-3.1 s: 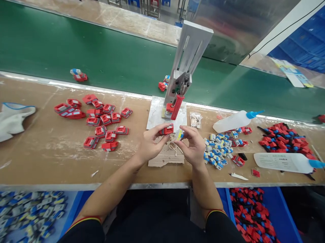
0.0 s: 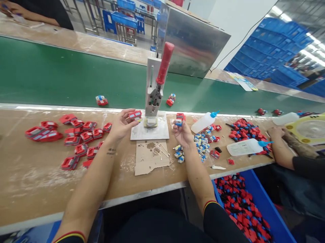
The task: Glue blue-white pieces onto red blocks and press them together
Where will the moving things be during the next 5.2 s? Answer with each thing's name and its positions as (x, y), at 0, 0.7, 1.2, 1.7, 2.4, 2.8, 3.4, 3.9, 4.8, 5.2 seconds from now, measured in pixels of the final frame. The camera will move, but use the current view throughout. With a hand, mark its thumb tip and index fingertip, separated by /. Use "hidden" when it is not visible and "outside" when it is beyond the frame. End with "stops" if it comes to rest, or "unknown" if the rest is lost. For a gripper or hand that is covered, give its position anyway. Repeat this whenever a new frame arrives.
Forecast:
red block with grey stripe: (134, 116) (132, 119) (132, 118) (150, 115) (152, 116) (152, 117) (150, 116) stops
blue-white piece: (138, 120) (137, 122) (136, 122) (153, 121) (153, 123) (155, 123) (149, 122) stops
assembled red and blue-white toy: (180, 120) (185, 110) (166, 104) (179, 111) stops
red-handled press lever: (165, 63) (165, 63) (165, 63) (166, 62) (161, 113) (158, 122) (154, 115) stops
red block with grey stripe: (105, 144) (105, 144) (105, 144) (105, 144) (105, 144) (105, 144) (106, 145) (130, 135) (148, 145) (148, 145)
thin wooden glue stick: hidden hidden hidden hidden hidden hidden hidden (160, 152) (155, 142) (153, 143)
left hand: (140, 122)/(136, 113) (139, 124)/(133, 116) (138, 124)/(134, 116) (152, 121)/(152, 113) (153, 122)/(154, 113) (151, 123)/(154, 114) (116, 142)/(117, 132) (131, 140)/(128, 130) (155, 151)/(153, 143) (155, 150)/(153, 143)
right hand: (183, 119)/(175, 121) (187, 111)/(183, 106) (168, 103)/(166, 99) (183, 60)/(171, 54) (154, 110)/(151, 113) (149, 125)/(150, 125) (167, 147)/(167, 143) (160, 155)/(158, 155) (160, 141)/(162, 140) (156, 143)/(157, 143)

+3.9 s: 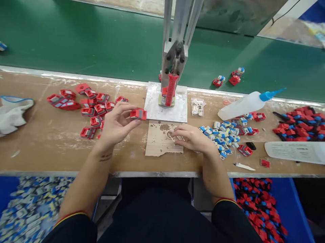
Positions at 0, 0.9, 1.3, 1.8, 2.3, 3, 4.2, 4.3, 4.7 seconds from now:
red block with grey stripe: (138, 114) (158, 128) stops
thin wooden glue stick: (173, 137) (168, 127) (164, 128) (164, 128) (173, 128) (171, 127) (172, 131) (169, 131) (176, 128)
left hand: (140, 119)/(137, 107) (166, 135)/(165, 126) (167, 135)/(165, 127) (166, 135)/(166, 127) (165, 134)/(163, 126) stops
right hand: (173, 141)/(170, 140) (174, 127)/(177, 126) (169, 128)/(170, 128) (169, 129)/(170, 129) (177, 129)/(178, 130) (178, 127)/(181, 128) (175, 132)/(174, 134) (172, 133)/(171, 137) (180, 129)/(181, 130)

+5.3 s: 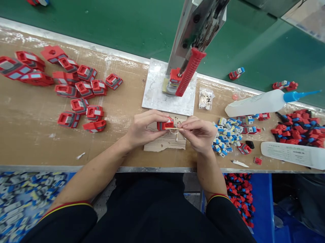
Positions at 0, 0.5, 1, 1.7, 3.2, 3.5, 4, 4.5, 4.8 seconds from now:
red-handled press lever: (190, 72) (190, 72) (190, 72) (190, 72) (190, 72) (190, 72) (190, 72) (186, 76) (213, 81)
red block with grey stripe: (165, 125) (164, 124) (157, 117) (154, 115) (160, 122) (163, 118) (147, 101) (164, 95) (167, 97)
blue-white piece: hidden hidden hidden (221, 110) (170, 126) (171, 130) hidden hidden hidden
left hand: (171, 131)/(170, 123) (170, 129)/(170, 123) (164, 122)/(161, 113) (163, 123)/(161, 109) (165, 136)/(164, 118) (162, 134)/(164, 111) (159, 111)/(159, 94) (159, 102)/(171, 96) (160, 101)/(172, 97)
right hand: (178, 129)/(180, 130) (185, 129)/(187, 130) (196, 134)/(190, 130) (217, 113)/(214, 108) (167, 132)/(163, 121) (164, 135)/(170, 127) (188, 114)/(188, 99) (179, 101)/(172, 90) (210, 105)/(186, 86)

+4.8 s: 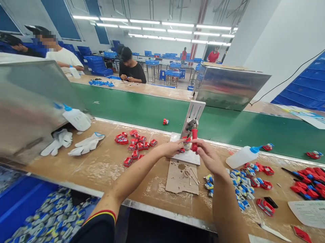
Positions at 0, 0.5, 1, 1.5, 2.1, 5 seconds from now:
red block with grey stripe: (185, 139) (185, 139) (187, 140) (205, 134) (237, 146) (237, 146)
red-handled press lever: (194, 140) (201, 104) (201, 104) (201, 104) (202, 102) (190, 139)
red block with grey stripe: (181, 150) (181, 150) (181, 149) (181, 137) (185, 139) (186, 139)
left hand: (177, 152)/(185, 150) (177, 152)/(183, 150) (177, 152)/(184, 150) (182, 141)/(182, 134) (185, 143)/(184, 138) (144, 184)/(145, 181)
right hand: (194, 146)/(188, 142) (204, 124)/(205, 120) (184, 144)/(185, 141) (202, 132)/(204, 131) (209, 108)/(205, 99) (268, 174)/(264, 171)

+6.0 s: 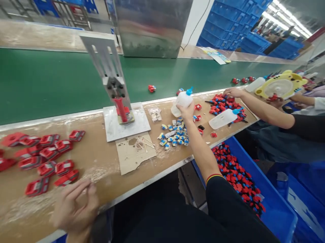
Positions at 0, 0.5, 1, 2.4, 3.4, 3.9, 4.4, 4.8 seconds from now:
white glue bottle with blue nozzle: (182, 102) (184, 129) (166, 132) (152, 121) (152, 120) (155, 122) (155, 122) (146, 120)
thin wooden stick: hidden hidden (134, 147) (98, 160) (100, 160) (109, 158) (116, 154) (108, 159)
right hand: (176, 104)/(185, 98) (191, 126)/(183, 117) (166, 142)/(167, 124) (148, 135)/(139, 136) (145, 134)/(141, 135) (149, 138)/(140, 138) (147, 137)/(140, 137) (146, 141)/(131, 147)

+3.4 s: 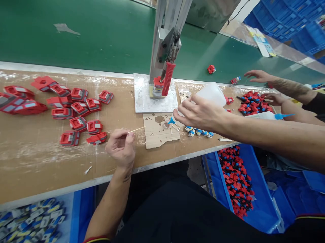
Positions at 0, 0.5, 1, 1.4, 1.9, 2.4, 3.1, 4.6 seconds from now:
white glue bottle with blue nozzle: (205, 101) (205, 104) (203, 104) (198, 98) (198, 96) (193, 96) (189, 96) (188, 92)
thin wooden stick: (136, 130) (142, 129) (151, 127) (164, 132) (164, 132) (164, 132) (164, 132) hidden
left hand: (131, 132)/(130, 132) (139, 129)/(140, 130) (147, 116)/(146, 120) (183, 110)/(183, 106) (191, 113)/(197, 92) (193, 113)/(197, 86) (189, 124)/(186, 86) (189, 123)/(184, 90)
right hand: (185, 115)/(176, 115) (186, 120)/(175, 117) (186, 118)/(175, 116) (185, 123)/(168, 125) (187, 120)/(170, 132) (189, 126)/(182, 126) (179, 122)/(179, 91) (175, 114)/(179, 89)

